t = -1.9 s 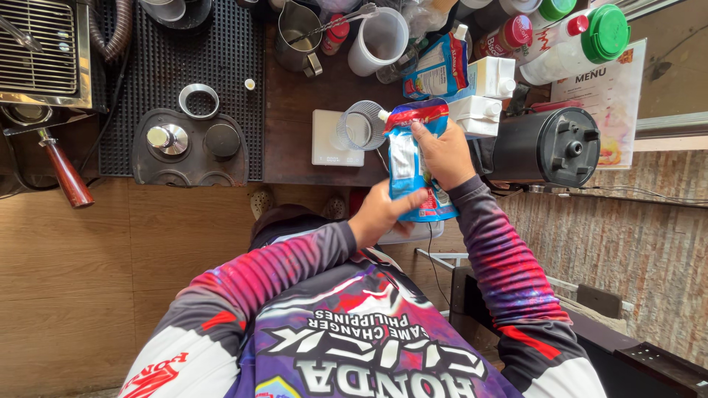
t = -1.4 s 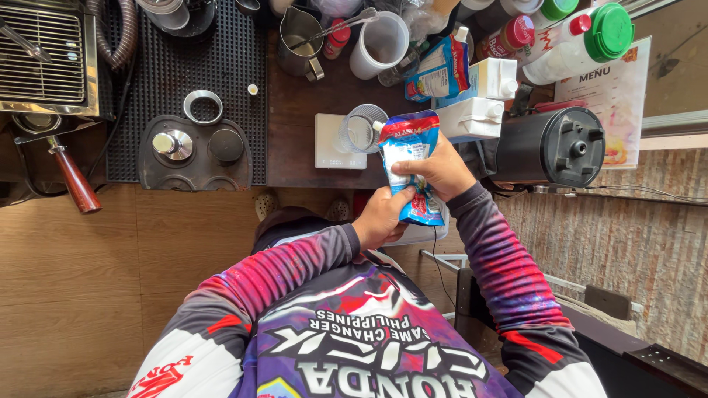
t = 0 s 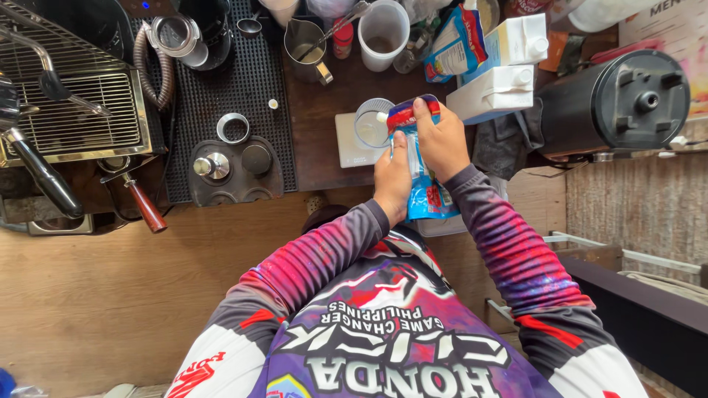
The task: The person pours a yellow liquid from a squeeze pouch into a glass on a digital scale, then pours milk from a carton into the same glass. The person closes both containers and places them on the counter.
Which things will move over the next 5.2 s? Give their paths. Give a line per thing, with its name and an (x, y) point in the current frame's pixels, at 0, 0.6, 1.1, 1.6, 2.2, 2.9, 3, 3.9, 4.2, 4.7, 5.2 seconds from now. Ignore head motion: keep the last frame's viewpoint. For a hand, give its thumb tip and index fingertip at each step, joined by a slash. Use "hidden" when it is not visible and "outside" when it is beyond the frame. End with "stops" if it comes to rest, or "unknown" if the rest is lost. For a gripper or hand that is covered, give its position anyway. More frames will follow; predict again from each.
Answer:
blue and red Alaska condensed milk pouch: (421, 160) (427, 144) (433, 92) (416, 68) (401, 60) (399, 52) (395, 50) (394, 38) stops
left hand: (396, 134)/(418, 141) (389, 112)/(383, 79) (375, 73)/(377, 72) (357, 83)/(359, 84) (399, 92)/(394, 67) (395, 97)/(396, 80) (391, 91)/(390, 79) (408, 82)/(398, 77) (407, 79)/(398, 78) stops
right hand: (416, 101)/(408, 113) (410, 100)/(417, 91) (503, 73)/(525, 25) (462, 76)/(434, 46) (472, 41)/(414, 29) (436, 16)/(410, 20) (451, 15)/(423, 5) (420, 6)/(428, 18) stops

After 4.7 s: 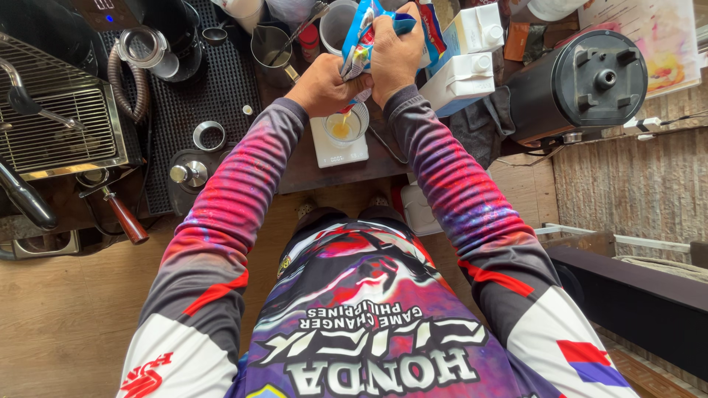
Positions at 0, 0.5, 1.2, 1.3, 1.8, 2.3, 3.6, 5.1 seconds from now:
blue and red Alaska condensed milk pouch: (360, 46) (360, 47) (360, 48) (361, 48) (367, 55) (362, 70) (368, 64) (369, 87)
left hand: (375, 81)/(368, 82) (375, 81)/(368, 82) (375, 82)/(369, 88) (374, 83)/(367, 91) (377, 97)/(373, 92) (378, 103)/(369, 103) (371, 83)/(355, 76) (378, 98)/(349, 119)
right hand: (379, 19)/(390, 26) (379, 17)/(388, 25) (380, 21)/(390, 29) (380, 21)/(390, 30) (384, 11)/(383, 13) (373, 31)/(379, 39) (392, 41)/(398, 47) (388, 48)/(395, 71)

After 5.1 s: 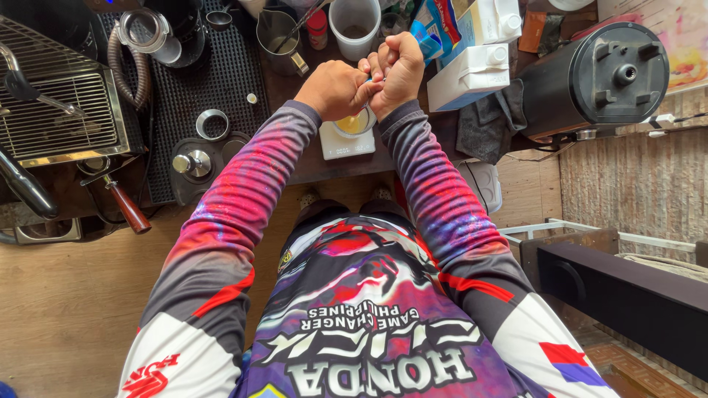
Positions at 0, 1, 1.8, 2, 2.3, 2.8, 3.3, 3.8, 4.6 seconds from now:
left hand: (382, 88)/(351, 109) (385, 84)/(355, 98) (378, 98)/(357, 99) (377, 98)/(353, 100) (375, 102)/(352, 106) (376, 99)/(354, 101) (379, 99)/(357, 98) (372, 103)/(353, 108) (379, 101)/(361, 96)
right hand: (394, 35)/(401, 60) (399, 23)/(402, 52) (421, 25)/(411, 60) (418, 24)/(413, 61) (413, 26)/(413, 63) (413, 18)/(410, 53) (416, 14)/(415, 53) (400, 27)/(397, 48) (423, 20)/(419, 57)

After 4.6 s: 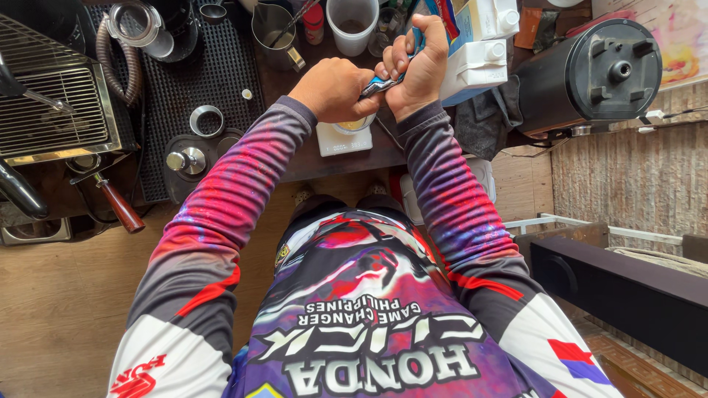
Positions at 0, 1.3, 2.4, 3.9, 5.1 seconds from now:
blue and red Alaska condensed milk pouch: (383, 83) (382, 88) (407, 80) (404, 93) (332, 150)
left hand: (380, 98)/(361, 93) (378, 103)/(356, 103) (378, 92)/(378, 59) (366, 60)/(369, 56) (299, 155)/(313, 147)
right hand: (424, 17)/(420, 54) (412, 29)/(414, 59) (481, 71)/(449, 63) (429, 114)/(438, 101) (349, 203)/(345, 192)

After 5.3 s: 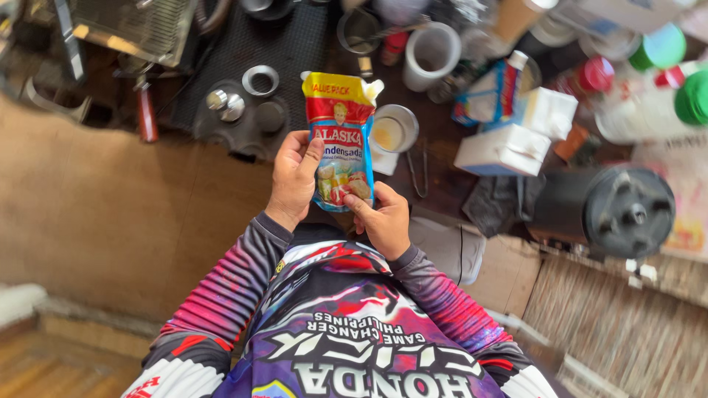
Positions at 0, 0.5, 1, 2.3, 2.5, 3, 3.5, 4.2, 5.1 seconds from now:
blue and red Alaska condensed milk pouch: (341, 142) (265, 141) (242, 130) (400, 181) (403, 184) (397, 160) (387, 140) (368, 142) (514, 118)
small white pouch cap: (321, 73) (321, 73) (311, 76) (479, 158) (479, 172) (478, 149) (460, 127) hidden hidden
left hand: (317, 141)/(321, 139) (237, 125)/(236, 104) (203, 100)/(209, 81) (422, 178)/(428, 159) (425, 185)/(433, 167) (421, 155)/(430, 137) (407, 132)/(417, 116) (386, 136)/(396, 122) (556, 81)/(563, 97)
right hand: (349, 198)/(353, 196) (316, 132)/(310, 133) (302, 71)/(301, 63) (482, 171)/(495, 151) (484, 178)/(491, 168) (477, 169)/(488, 151) (472, 136)/(479, 131) (444, 127)/(445, 144) (695, 109)/(696, 80)

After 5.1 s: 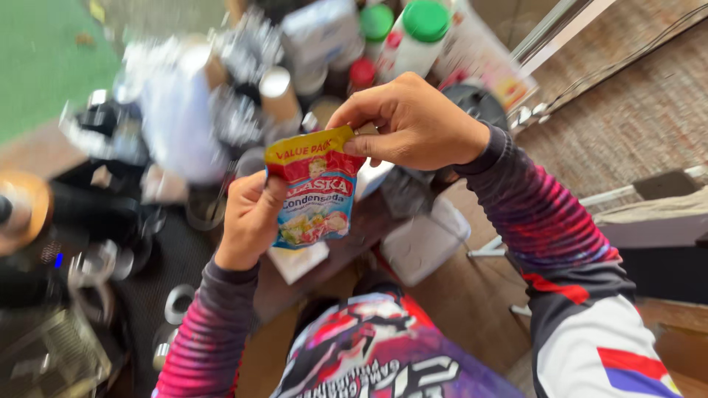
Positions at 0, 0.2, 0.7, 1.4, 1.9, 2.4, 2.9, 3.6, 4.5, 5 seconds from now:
blue and red Alaska condensed milk pouch: (314, 188) (379, 70) (461, 41) (459, 54) (453, 64) stops
white and blue milk carton: (374, 177) (374, 177) (374, 177) (374, 177) (368, 152) (376, 185) (348, 253) (384, 276) (384, 306) (374, 325)
left hand: (285, 182)/(306, 175) (332, 114)/(329, 86) (345, 155)/(341, 140) (353, 159)/(348, 147) (324, 222)/(323, 211) (277, 281)/(277, 268) (302, 281)/(297, 258) (365, 257)/(355, 269) (366, 332)/(382, 308) (355, 292)/(338, 308)
right hand: (345, 145)/(329, 131) (455, 9)/outside (503, 2)/outside (481, 45)/(480, 15) (350, 170)/(381, 146) (361, 202)/(371, 178) (356, 280)/(353, 226) (391, 298)/(387, 257) (393, 324)/(381, 279) (378, 342)/(373, 294)

